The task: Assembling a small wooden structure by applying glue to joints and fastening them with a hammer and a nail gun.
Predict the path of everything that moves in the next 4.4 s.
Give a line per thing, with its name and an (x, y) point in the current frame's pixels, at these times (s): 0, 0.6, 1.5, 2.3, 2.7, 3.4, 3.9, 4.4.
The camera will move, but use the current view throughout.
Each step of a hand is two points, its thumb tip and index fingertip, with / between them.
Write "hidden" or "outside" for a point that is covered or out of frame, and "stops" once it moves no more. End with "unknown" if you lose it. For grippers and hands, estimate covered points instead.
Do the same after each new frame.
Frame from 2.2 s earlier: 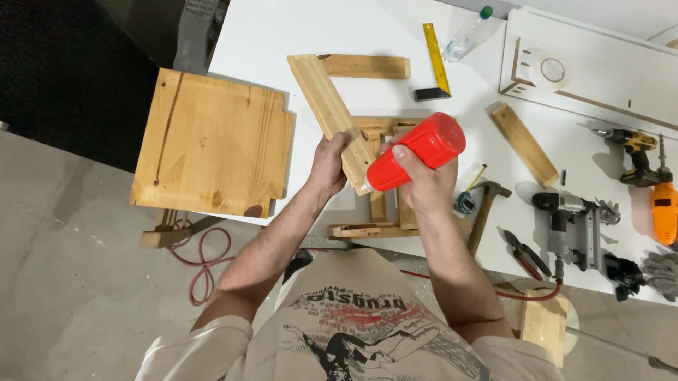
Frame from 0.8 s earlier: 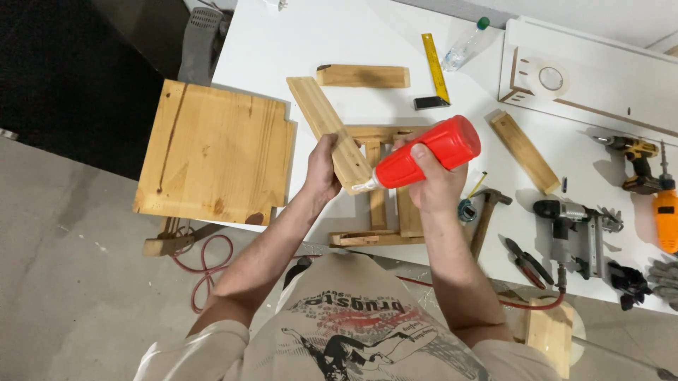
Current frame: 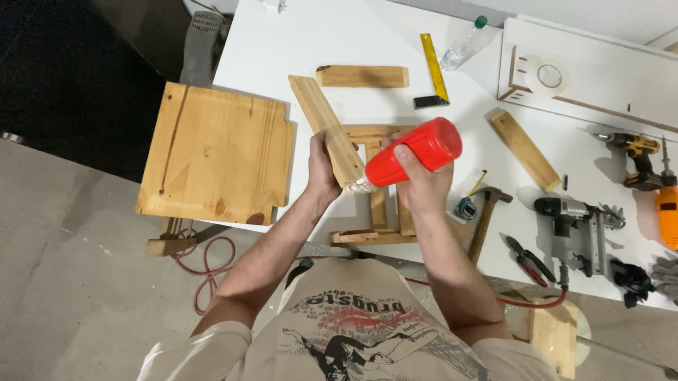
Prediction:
red glue bottle: (413, 153) (423, 156) (420, 143) (421, 160) (418, 157) (470, 135) (474, 164) (480, 153)
light wooden slat with tenon ends: (329, 132) (313, 123) (313, 121) (331, 138) (333, 141) (338, 136) (306, 70) (318, 53)
left hand: (327, 131)/(343, 136) (335, 121)/(315, 129) (335, 121)/(315, 127) (333, 127)/(331, 134) (335, 130)/(335, 138) (341, 132)/(342, 135) (302, 66)/(318, 73) (346, 81)/(338, 62)
right hand: (395, 148)/(421, 130) (395, 153)/(425, 135) (398, 138)/(424, 123) (410, 156)/(439, 136) (406, 152)/(430, 136) (489, 122)/(495, 118) (479, 162)/(473, 158) (468, 165)/(435, 169)

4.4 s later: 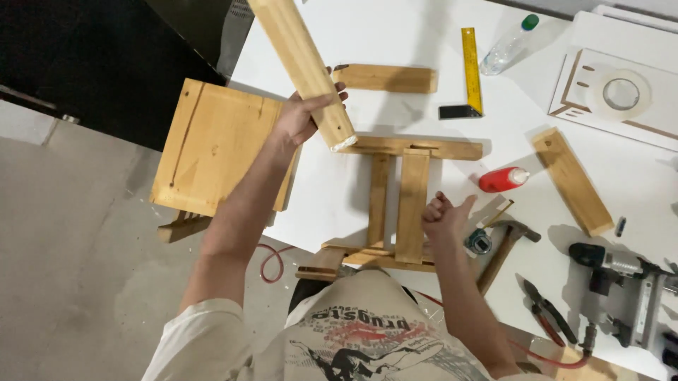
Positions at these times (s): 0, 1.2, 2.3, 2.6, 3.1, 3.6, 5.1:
light wooden slat with tenon ends: (304, 66) (331, 107) (333, 115) (339, 112) (351, 117) (354, 116) (339, 118)
left hand: (331, 97)/(329, 73) (335, 137)/(341, 130) (335, 143)/(342, 137) (337, 141)/(340, 133) (337, 150)/(336, 142) (341, 150)/(338, 142) (259, 225)/(263, 222)
right hand: (478, 195)/(440, 194) (335, 109)/(348, 93) (337, 118)/(346, 102) (352, 140)/(357, 122) (355, 146)/(362, 141) (357, 144)/(364, 140) (372, 276)/(369, 280)

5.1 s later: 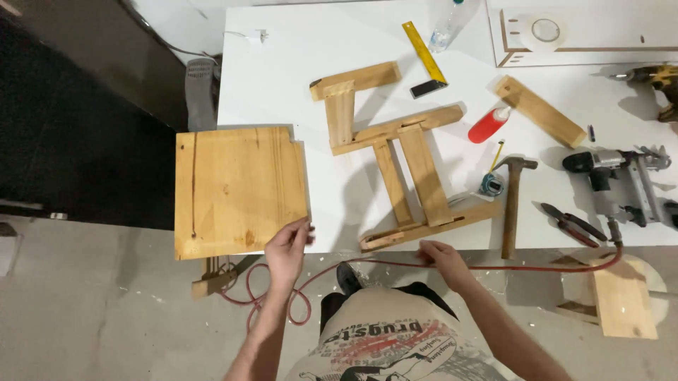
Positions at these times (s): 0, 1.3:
left hand: (307, 226)/(309, 222) (538, 367)/(520, 314)
right hand: (420, 241)/(416, 249) outside/(521, 361)

